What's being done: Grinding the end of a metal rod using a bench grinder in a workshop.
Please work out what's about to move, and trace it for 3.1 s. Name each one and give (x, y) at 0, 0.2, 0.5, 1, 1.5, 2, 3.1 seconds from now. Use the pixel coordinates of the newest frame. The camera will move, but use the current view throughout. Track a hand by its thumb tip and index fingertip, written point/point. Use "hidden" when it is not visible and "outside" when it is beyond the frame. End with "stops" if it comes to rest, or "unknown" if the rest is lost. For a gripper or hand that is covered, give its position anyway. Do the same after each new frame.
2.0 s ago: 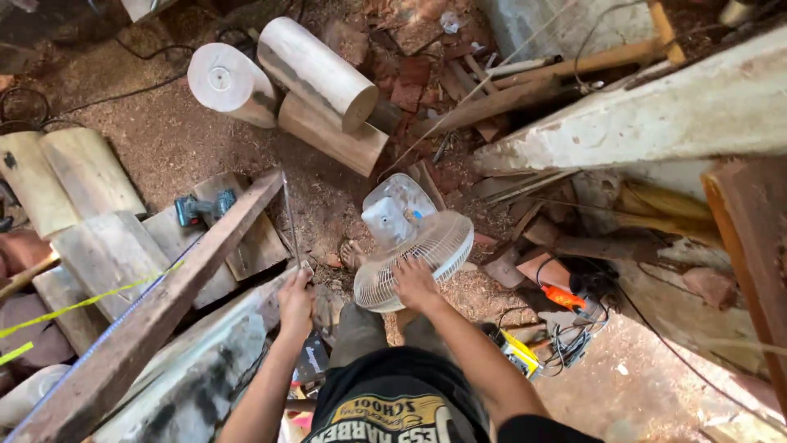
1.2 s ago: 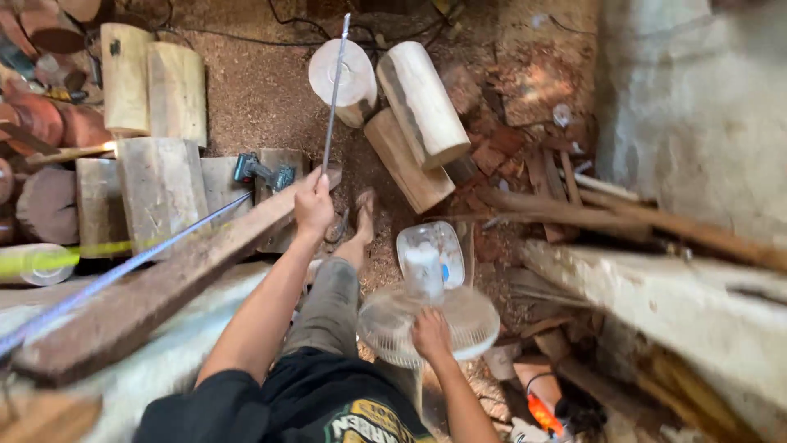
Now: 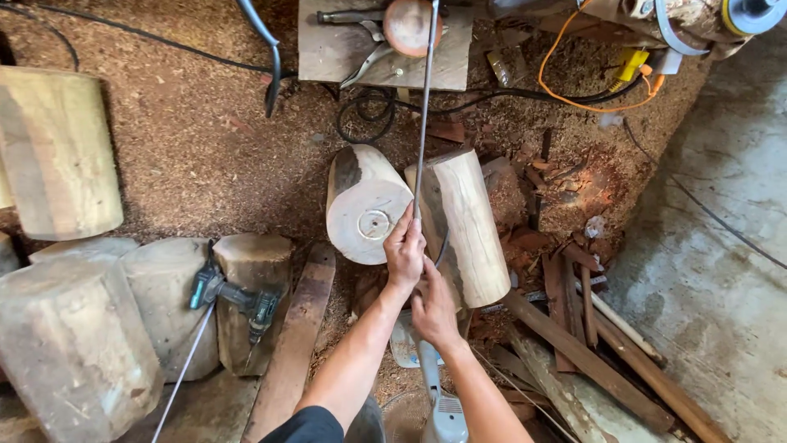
long metal rod with a hooked end: (424, 129) (422, 127) (414, 118) (420, 95) (423, 91) (399, 152) (410, 136)
left hand: (415, 223)/(413, 204) (413, 224)/(411, 205) (407, 209)/(403, 190) (412, 159)/(406, 135) (416, 160)/(410, 136) (401, 231)/(398, 213) (407, 214)/(404, 196)
right hand: (418, 291)/(427, 259) (417, 282)/(424, 248) (412, 266)/(415, 234) (421, 226)/(431, 185) (418, 223)/(426, 179) (395, 288)/(406, 256) (397, 274)/(410, 237)

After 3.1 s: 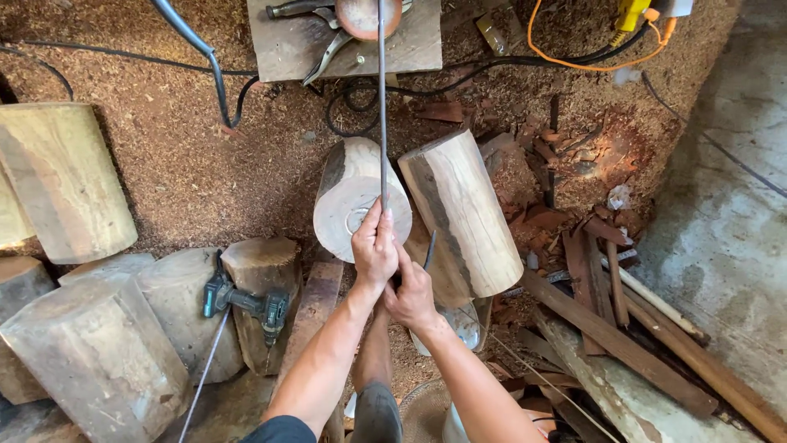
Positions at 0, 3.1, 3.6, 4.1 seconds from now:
long metal rod with a hooked end: (382, 129) hidden outside hidden
left hand: (387, 213)/(384, 193) (320, 420)/(328, 408) outside unknown
right hand: (386, 275)/(395, 236) outside (541, 353)/(533, 340) (631, 327)/(603, 326)

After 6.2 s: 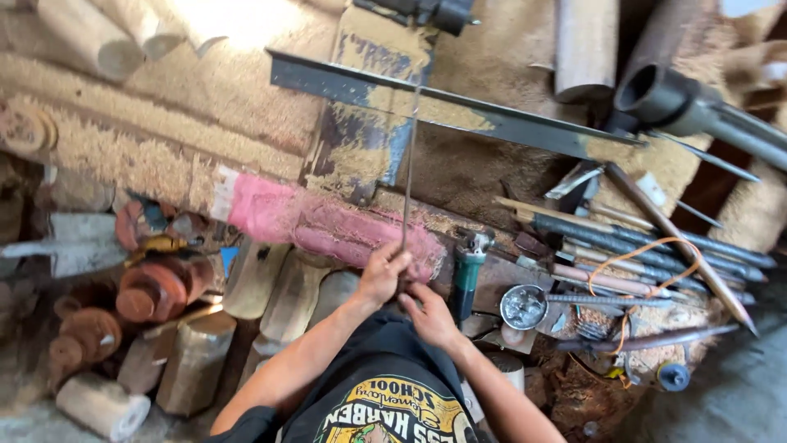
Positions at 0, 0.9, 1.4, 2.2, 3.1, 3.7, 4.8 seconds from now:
long metal rod with a hooked end: (409, 185) (376, 79) (394, 75) (399, 64) (404, 65) (404, 66) (401, 72)
left hand: (410, 259)/(416, 250) (351, 151)/(350, 135) (370, 142)/(370, 125) (379, 129)/(378, 110) stops
right hand: (402, 297)/(400, 288) (425, 40)/outside outside outside (423, 15)/outside outside (436, 0)/outside

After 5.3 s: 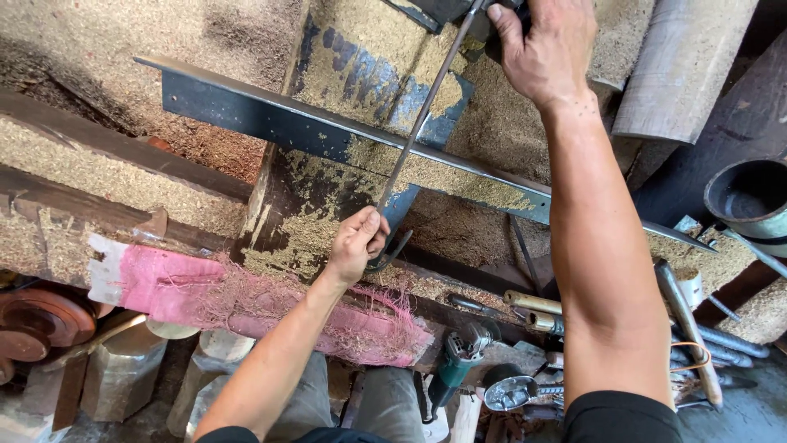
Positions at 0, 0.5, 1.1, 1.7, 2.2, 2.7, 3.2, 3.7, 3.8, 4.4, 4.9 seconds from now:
long metal rod with a hooked end: (414, 133) (429, 135) (454, 147) (435, 141) (391, 123) (383, 120) (435, 139) (425, 129) (394, 121) (241, 173) (251, 237)
left hand: (374, 214)/(385, 227) (403, 225)/(409, 245) (446, 228)/(461, 247) (404, 228)/(406, 254) (327, 197)/(312, 227) (324, 191)/(318, 219) (408, 229)/(415, 254) (392, 222)/(391, 241) (323, 198)/(326, 207) (205, 279)/(209, 304) (231, 323)/(238, 342)
right hand: (504, 18)/outside (500, 19)/outside (500, 20)/outside (498, 19)/outside (497, 19)/outside (495, 19)/outside (496, 18)/outside (497, 20)/outside (498, 22)/outside outside outside

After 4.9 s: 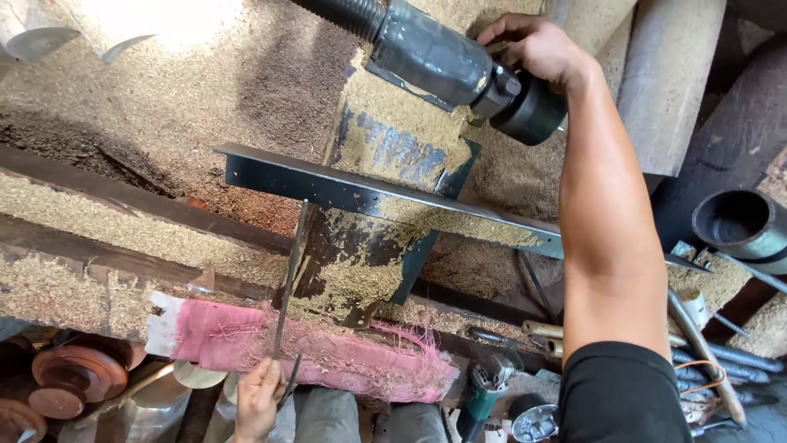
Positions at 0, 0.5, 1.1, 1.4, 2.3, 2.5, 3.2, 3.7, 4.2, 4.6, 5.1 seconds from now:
long metal rod with a hooked end: (289, 283) (296, 282) (286, 313) (412, 440) outside outside outside outside outside outside outside
short metal rod piece: hidden (496, 68) (614, 343) outside outside outside outside outside outside outside outside
left hand: (274, 364)/(281, 383) (293, 362)/(298, 377) (276, 408)/(293, 395) outside outside outside outside outside outside outside outside
right hand: (506, 63)/(482, 43) (507, 28)/(508, 11) (675, 361)/(689, 354) outside outside outside outside outside outside outside outside

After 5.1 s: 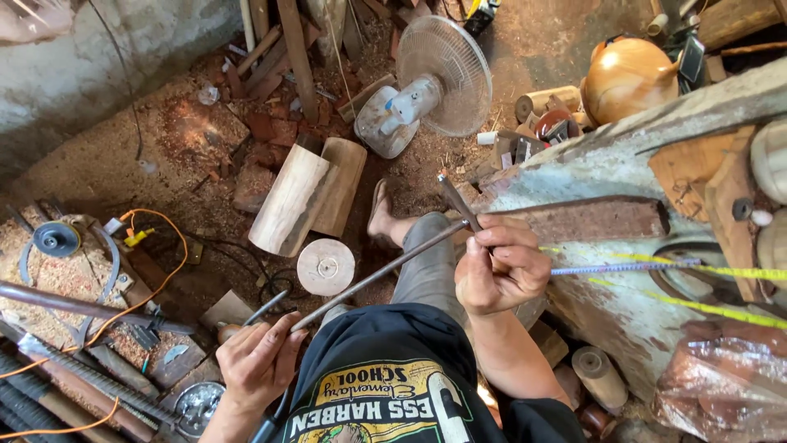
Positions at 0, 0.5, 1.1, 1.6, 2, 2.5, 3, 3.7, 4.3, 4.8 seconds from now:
long metal rod with a hooked end: (375, 277) (394, 147) (427, 41) (393, 54) (367, 58) hidden hidden outside outside outside
short metal rod piece: (460, 206) (463, 50) outside outside (530, 30) (546, 52) (533, 54) hidden hidden hidden
left hand: (298, 324)/(294, 309) (335, 193)/(322, 170) (394, 68)/(388, 58) (376, 77)/(369, 86) (348, 73)/(338, 85) unknown
right hand: (476, 241)/(505, 252) (482, 83)/(510, 80) outside outside (469, 71)/(468, 67) (538, 33)/(534, 37) (544, 49)/(543, 53) (609, 50)/(610, 54) (643, 59)/(644, 61) (539, 124)/(564, 144)

